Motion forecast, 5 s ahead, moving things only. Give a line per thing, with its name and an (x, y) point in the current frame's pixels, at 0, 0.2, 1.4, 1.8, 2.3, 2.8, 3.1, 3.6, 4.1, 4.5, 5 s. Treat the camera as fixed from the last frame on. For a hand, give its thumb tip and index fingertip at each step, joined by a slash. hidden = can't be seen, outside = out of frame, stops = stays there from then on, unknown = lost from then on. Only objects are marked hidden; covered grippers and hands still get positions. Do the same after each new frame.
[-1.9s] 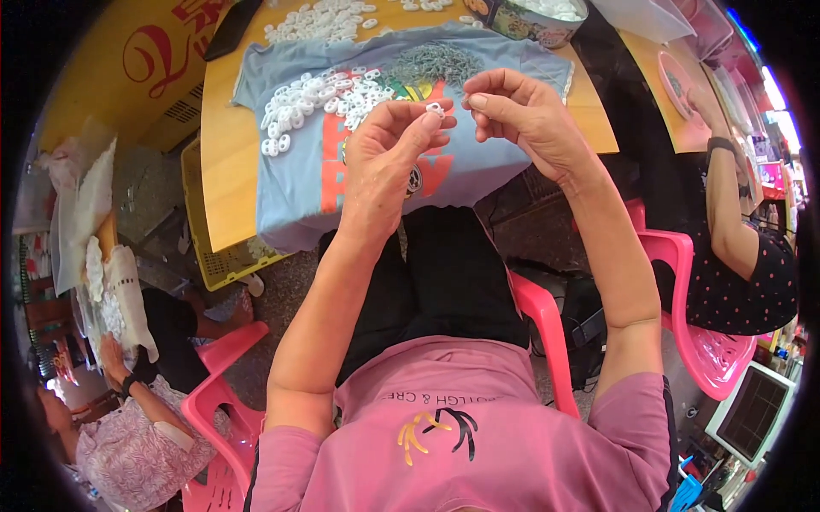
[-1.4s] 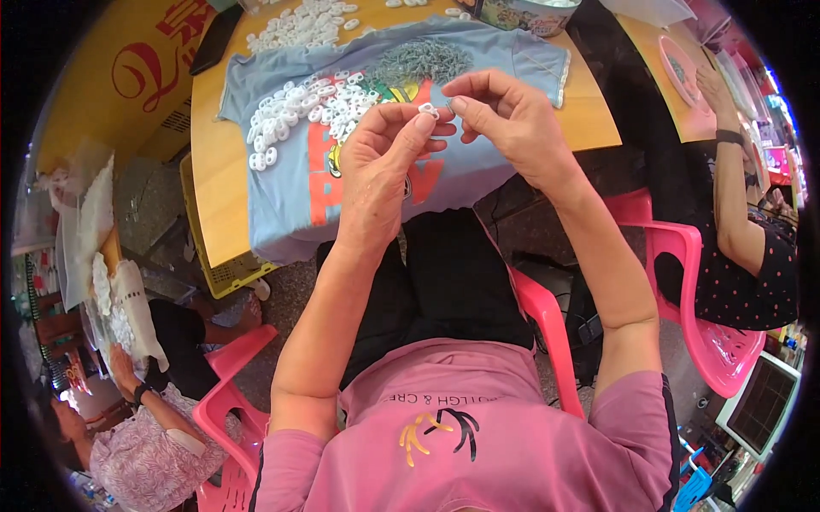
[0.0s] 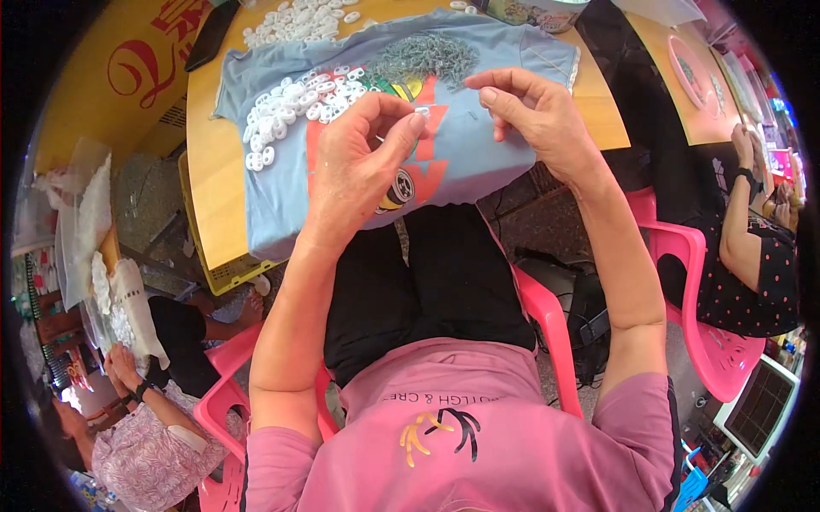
small white plastic insert: (422, 114) (418, 120) (391, 124) hidden hidden hidden hidden hidden (417, 126) (426, 176) (409, 198)
tiny metal spring: (474, 88) (474, 94) (462, 121) (461, 113) (465, 105) (462, 94) (488, 87) (487, 112) (465, 126) (440, 171) (425, 193)
left hand: (422, 119)/(416, 121) (418, 125)/(416, 124) (391, 129)/(385, 122) (450, 126)/(441, 116) (458, 114)/(451, 114) (456, 105)/(447, 106) (393, 86)/(387, 79) (399, 125)/(390, 117) (417, 134)/(415, 127) (420, 186)/(424, 174) (404, 210)/(409, 197)
right hand: (483, 95)/(471, 91) (488, 91)/(469, 95) (483, 114)/(457, 110) (484, 106)/(462, 99) (477, 112)/(468, 95) (478, 100)/(467, 98) (497, 87)/(488, 84) (500, 112)/(488, 106) (476, 131)/(464, 130) (458, 169)/(443, 160) (443, 191)/(429, 180)

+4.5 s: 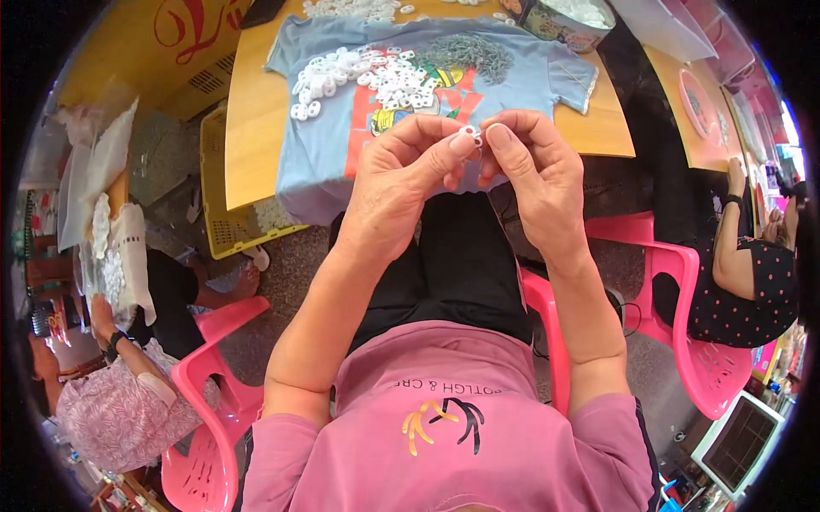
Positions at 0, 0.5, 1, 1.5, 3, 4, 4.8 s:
small white plastic insert: (470, 134) (458, 144) (445, 146) (460, 167) (334, 168) (353, 180) (386, 173)
tiny metal spring: (482, 133) (470, 144) (454, 143) (469, 168) hidden hidden hidden
white oval cord-lock shell: (313, 109) (313, 109) (313, 109) (313, 109) (313, 111) (373, 141) (423, 152)
left hand: (466, 138)/(467, 135) (455, 150)/(455, 146) (448, 151)/(448, 148) (451, 165)/(456, 166) (330, 173)/(337, 171) (348, 189)/(350, 174) (374, 180)/(383, 171)
right hand: (497, 132)/(484, 126) (487, 142)/(473, 136) (468, 150)/(462, 139) (486, 170)/(492, 151) (319, 113)/(320, 101) (384, 126)/(374, 139) (435, 151)/(413, 133)

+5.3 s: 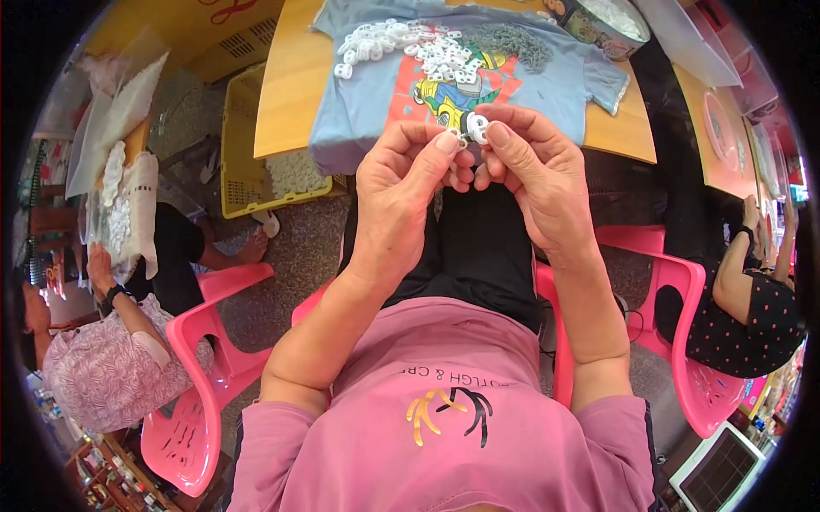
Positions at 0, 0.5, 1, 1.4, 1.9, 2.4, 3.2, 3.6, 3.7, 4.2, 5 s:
white oval cord-lock shell: (477, 127) (470, 127) (457, 132) (449, 131) (446, 158) (379, 154) hidden hidden hidden hidden hidden
small white plastic insert: hidden hidden hidden hidden hidden hidden hidden (421, 69) (419, 68) (452, 76) (453, 107)
left hand: (445, 135)/(449, 135) (447, 137)/(450, 138) (444, 139)/(450, 141) (441, 139)/(449, 139) (437, 162)/(480, 146) (393, 154)/(417, 136) (283, 115)/(265, 91) (394, 111)/(398, 90) (406, 103)/(413, 87) (437, 92)/(448, 71) (444, 109)/(448, 103)
right hand: (498, 127)/(479, 111) (487, 133)/(482, 109) (471, 138)/(465, 119) (469, 135)/(460, 116) (469, 157)/(467, 92) (433, 156)/(427, 95) (446, 77)/(449, 71) (433, 77)/(438, 73) (430, 75)/(435, 71) (460, 70)/(452, 85) (546, 96)/(551, 93)

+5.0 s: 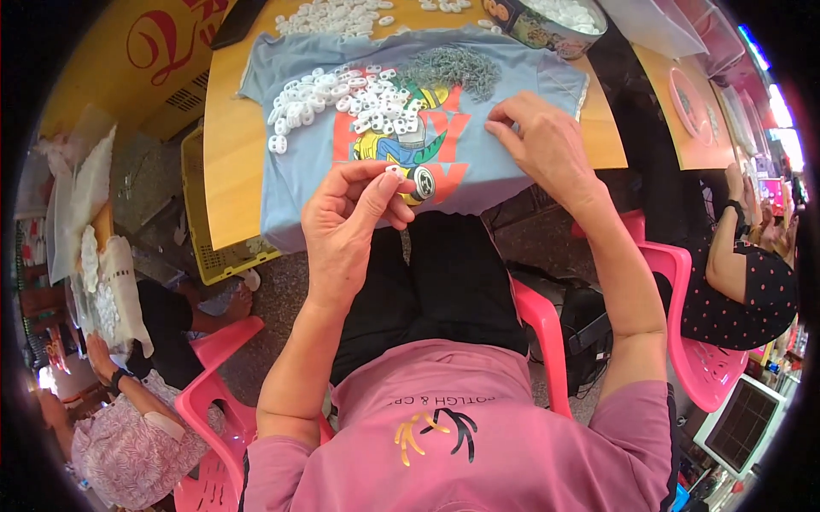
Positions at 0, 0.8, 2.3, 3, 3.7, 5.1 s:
small white plastic insert: (395, 172) (401, 175) (430, 160) (438, 161) (430, 163) (443, 183)
tiny metal spring: hidden hidden (491, 124) (451, 156) (439, 160) (453, 187)
left hand: (385, 178)/(390, 167) (395, 177)/(398, 172) (424, 164)/(427, 161) (433, 167)/(435, 161) (432, 171)/(430, 167) (445, 186)/(444, 184)
right hand: (498, 123)/(503, 117) (507, 112)/(513, 107) (504, 111)/(489, 127) (458, 142)/(449, 147) (447, 152)/(442, 151) (454, 172)/(465, 173)

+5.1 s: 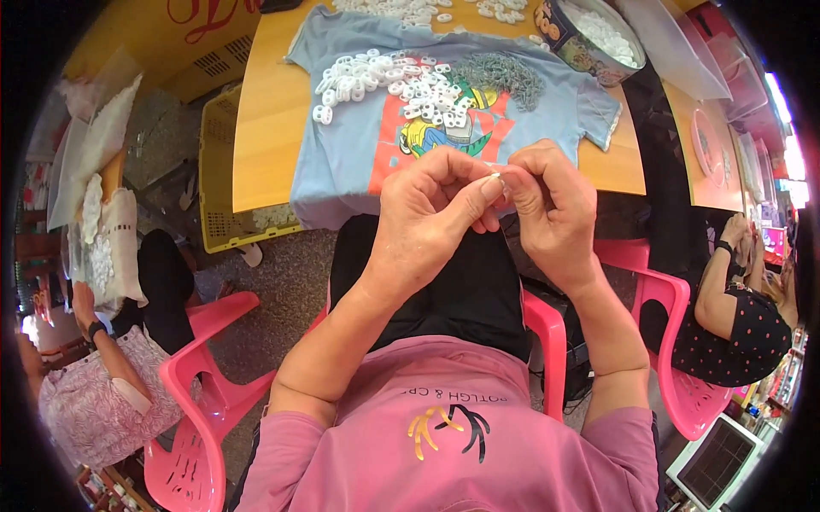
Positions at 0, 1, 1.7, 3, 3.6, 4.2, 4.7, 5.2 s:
small white plastic insert: (496, 179) (384, 193) (357, 175) (379, 188) (389, 188) (389, 188) hidden hidden
white oval cord-lock shell: hidden hidden (369, 126) (408, 163) (403, 171) (398, 176) (388, 182) (396, 194)
left hand: (499, 181)/(495, 180) (372, 195)/(377, 193) (355, 184)/(357, 173) (377, 192)/(378, 187) (386, 193)/(388, 189) (384, 193)/(391, 194) (381, 194)/(387, 191) (361, 197)/(404, 170)
right hand: (507, 170)/(514, 173) (380, 111)/(377, 100) (373, 122)/(372, 113) (417, 162)/(406, 140) (413, 173)/(406, 157) (409, 179)/(401, 163) (404, 187)/(400, 175) (415, 197)/(420, 137)

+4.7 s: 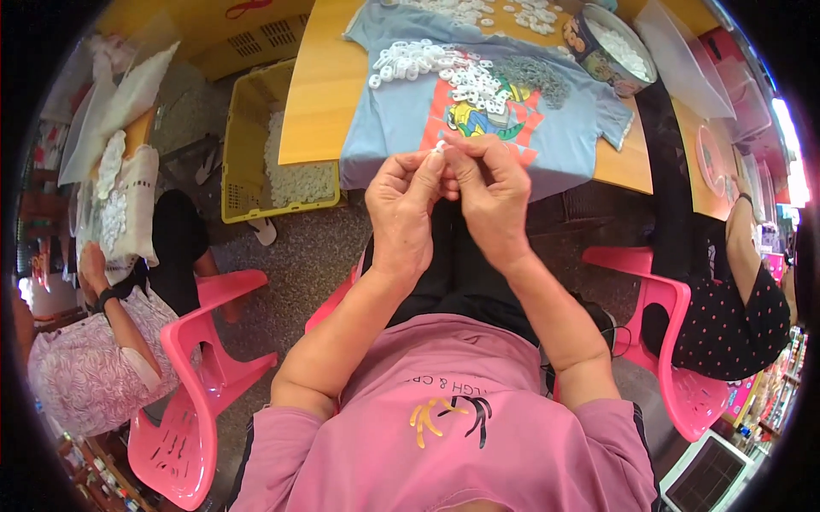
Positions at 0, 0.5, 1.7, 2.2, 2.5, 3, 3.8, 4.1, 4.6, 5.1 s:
small white plastic insert: hidden hidden hidden hidden (460, 95) (461, 85) (484, 121) (486, 138) (464, 134) (462, 136)
left hand: (434, 157)/(437, 157) (425, 149)/(459, 137) (259, 125)/(244, 104) (421, 199)/(427, 186) (428, 208)/(436, 200) (421, 198)/(430, 187) (476, 126)/(485, 120) (479, 144)/(485, 137) (457, 134)/(459, 131) (455, 135)/(457, 133)
right hand: (452, 154)/(449, 145) (471, 155)/(474, 110) (476, 140)/(467, 131) (489, 98)/(490, 92) (470, 99)/(472, 95) (466, 85)/(472, 89) (494, 137)/(496, 122) (498, 149)/(497, 135) (544, 135)/(546, 126) (563, 121)/(562, 111)

